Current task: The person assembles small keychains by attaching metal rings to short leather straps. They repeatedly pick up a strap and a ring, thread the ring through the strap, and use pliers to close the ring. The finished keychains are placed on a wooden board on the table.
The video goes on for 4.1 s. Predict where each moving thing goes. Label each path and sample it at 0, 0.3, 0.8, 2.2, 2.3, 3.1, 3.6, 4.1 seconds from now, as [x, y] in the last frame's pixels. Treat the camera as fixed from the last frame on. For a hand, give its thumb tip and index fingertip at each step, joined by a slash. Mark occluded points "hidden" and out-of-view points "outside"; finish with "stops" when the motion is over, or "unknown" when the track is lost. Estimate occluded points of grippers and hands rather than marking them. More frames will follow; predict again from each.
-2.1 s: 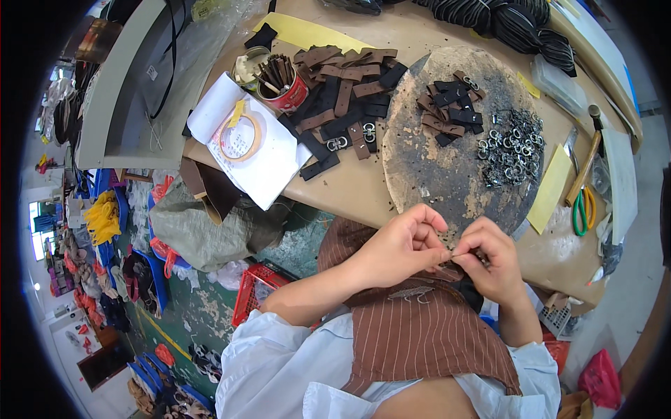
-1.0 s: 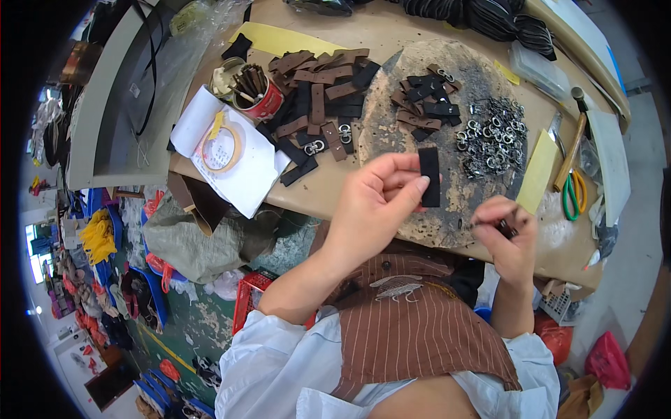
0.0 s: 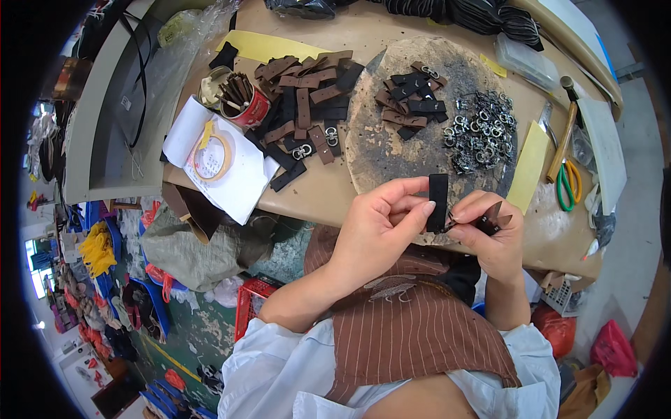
black leather strap: [437, 202] [442, 209] [438, 201] [440, 206] [423, 188] [408, 186] [395, 186] [407, 189]
metal double-ring buckle: [448, 223] [448, 222] [456, 237] [456, 229] [454, 217] [446, 195] stops
small black-handled snips: [491, 221] [489, 219] [500, 229] [497, 224] [491, 219] [537, 208] [594, 220] [578, 242]
left hand: [427, 209]/[430, 183] [433, 210]/[436, 200] [434, 207]/[433, 169] [425, 209]/[424, 171] [415, 194]/[416, 168] [404, 185]/[404, 169] [388, 186]/[388, 171] [402, 187]/[403, 173]
right hand: [452, 233]/[460, 220] [452, 231]/[461, 218] [461, 245]/[474, 229] [461, 231]/[469, 219] [459, 220]/[464, 209] [554, 181]/[547, 173] [611, 206]/[609, 202] [600, 217]/[596, 215]

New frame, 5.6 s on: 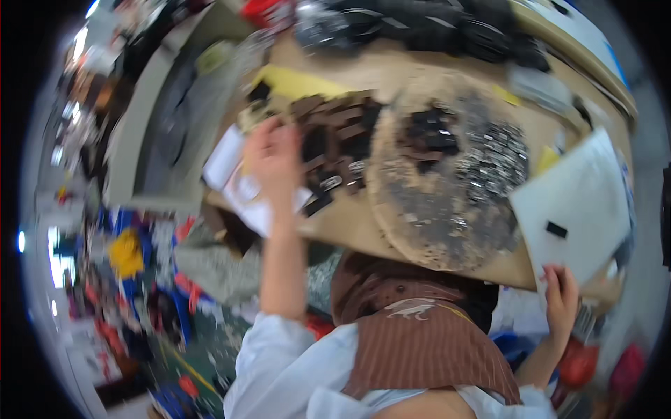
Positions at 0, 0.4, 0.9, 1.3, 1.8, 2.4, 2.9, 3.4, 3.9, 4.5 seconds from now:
slim metal hole punch: hidden [257, 138] [247, 175] [315, 188] [405, 206] [555, 203] [554, 200] [564, 217] [556, 210] [416, 181]
wooden-handled hammer: [580, 113] [580, 113] [581, 113] [585, 108] [628, 203] [580, 296] [578, 293] [588, 283] [629, 247] [599, 203]
left hand: [333, 132]/[314, 121] [249, 131]/[251, 131] [224, 167]/[228, 159] [300, 191]/[295, 179] [420, 213]/[424, 204] [551, 216]/[550, 211] [553, 213]/[552, 209] [557, 223]/[553, 219] [553, 219]/[548, 213] [416, 200]/[416, 189]
right hand: [559, 281]/[555, 276] [574, 229]/[568, 232] [584, 122]/[588, 120] [595, 65]/[604, 70] [622, 213]/[620, 200] [568, 299]/[575, 289] [568, 296]/[573, 287] [583, 286]/[587, 286] [620, 248]/[626, 239] [602, 207]/[608, 190]

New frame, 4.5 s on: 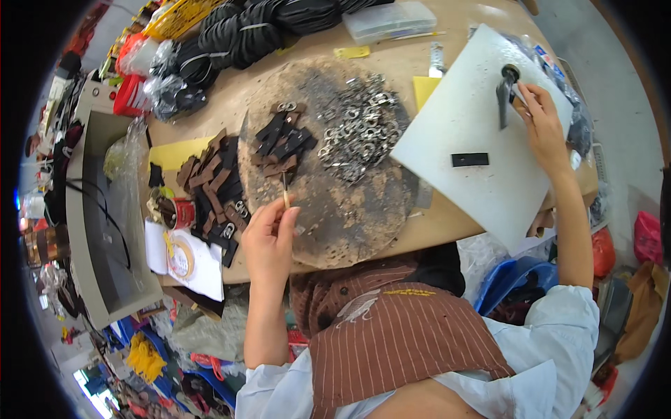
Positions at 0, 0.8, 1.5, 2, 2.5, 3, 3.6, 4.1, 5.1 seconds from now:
black leather strap: [470, 159] [465, 171] [441, 183] [465, 172] [416, 211] [406, 227] [400, 235] [385, 235] [381, 236]
metal double-ring buckle: hidden [334, 219] [408, 232] [486, 214] [425, 237] [413, 236] [404, 244] [387, 236] [384, 236]
small black-handled snips: hidden hidden hidden [520, 221] [479, 229] [462, 231] [455, 234] [429, 211] [426, 219]
wooden-handled hammer: [520, 105] [522, 124] stops
left hand: [296, 210]/[292, 199] [334, 230]/[335, 220] [400, 241]/[398, 232] [453, 173]/[456, 159] [414, 212]/[428, 198] [399, 233]/[402, 200] [394, 247]/[406, 225] [368, 218]/[390, 207] [383, 246]/[388, 232]
right hand: [525, 108]/[523, 86] [470, 162]/[471, 156] [422, 233]/[414, 225] [493, 220]/[498, 207] [440, 237]/[446, 229] [423, 236]/[423, 230] [412, 246]/[421, 229] [402, 230]/[392, 220] [396, 236]/[394, 221]

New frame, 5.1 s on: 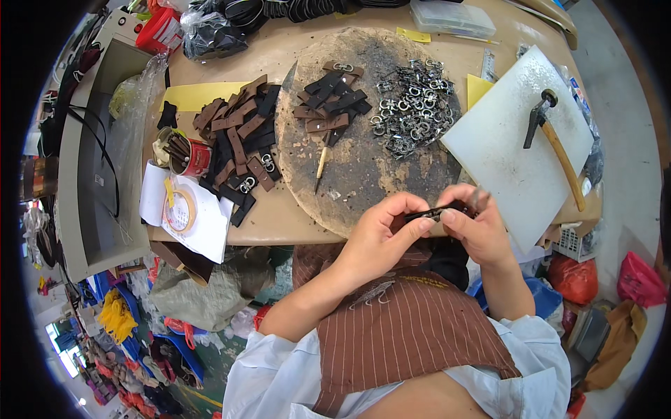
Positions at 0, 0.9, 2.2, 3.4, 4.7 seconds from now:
black leather strap: [433, 213] [364, 202] [380, 185] [396, 203] [379, 195]
metal double-ring buckle: [433, 214] hidden hidden hidden [381, 196]
small black-handled snips: [474, 204] [424, 216] [396, 209] [422, 201] [410, 129]
left hand: [427, 224]/[431, 211] [367, 200]/[368, 183] [357, 195]/[365, 165] [375, 204]/[390, 184] [352, 207]/[346, 163]
right hand: [443, 216]/[442, 201] [406, 226]/[418, 211] [389, 221]/[406, 212] [399, 204]/[406, 214] [416, 133]/[407, 110]

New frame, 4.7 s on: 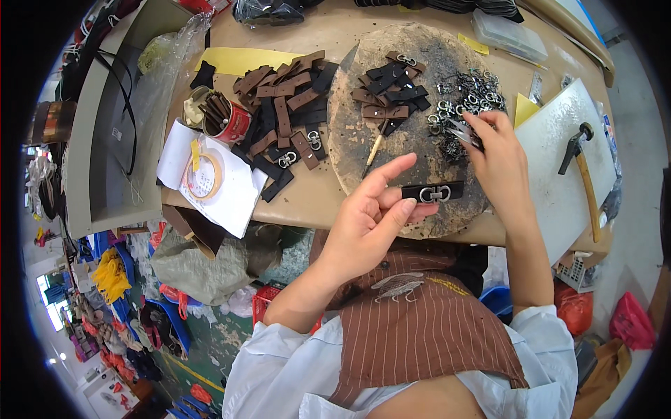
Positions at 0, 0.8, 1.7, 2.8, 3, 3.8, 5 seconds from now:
black leather strap: [433, 193] [391, 74] stops
metal double-ring buckle: [434, 194] [391, 73] stops
small black-handled snips: [467, 134] [433, 140] [479, 223] [483, 215] [483, 234] [478, 211] [469, 201]
metal double-ring buckle: hidden hidden [445, 200] [436, 216] [438, 240] [435, 219] [441, 203]
black leather strap: hidden hidden [327, 76] [327, 76] [327, 76] [327, 76] [329, 59]
left hand: [411, 200]/[408, 154] [401, 184]/[400, 166] [430, 197]/[428, 192] [425, 214]/[425, 181] [427, 233]/[430, 203] [409, 209]/[415, 198] [335, 74]/[323, 67]
right hand: [471, 139]/[467, 116] [433, 147]/[431, 126] [444, 216]/[457, 194] [446, 229]/[443, 198] [447, 251]/[441, 226] [445, 227]/[449, 208] [444, 209]/[442, 192]

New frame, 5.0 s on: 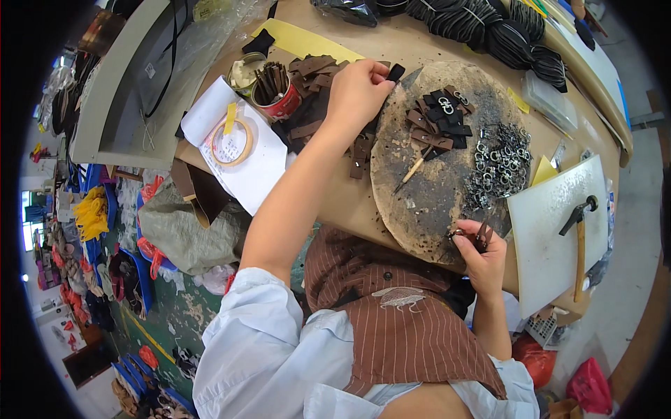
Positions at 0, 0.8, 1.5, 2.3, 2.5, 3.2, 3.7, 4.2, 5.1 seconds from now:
small black-handled snips: [481, 238] [518, 249] [500, 251] [494, 242] [495, 226] [496, 236] [484, 240] [472, 245] [490, 234]
metal double-ring buckle: [456, 234] [475, 242] [465, 242] [460, 233] [458, 230] [458, 233] hidden hidden hidden
black leather strap: [394, 73] [467, 220] [462, 236] [469, 241] [455, 229] [456, 232] [450, 242] [439, 222] [438, 209]
left hand: [395, 89]/[385, 78] [459, 220]/[458, 213] [454, 236]/[462, 221] [452, 250]/[471, 216] [450, 233]/[454, 205] [450, 235]/[453, 230] [453, 252]/[465, 232] [441, 225]/[447, 205] [438, 218]/[449, 198]
right hand: [457, 239]/[460, 225] [475, 253]/[490, 245] [466, 250]/[474, 240] [462, 246]/[464, 230] [472, 230]/[472, 220] [467, 237]/[465, 228] [466, 252]/[465, 248] [461, 249]/[470, 240] [481, 245]/[475, 247]

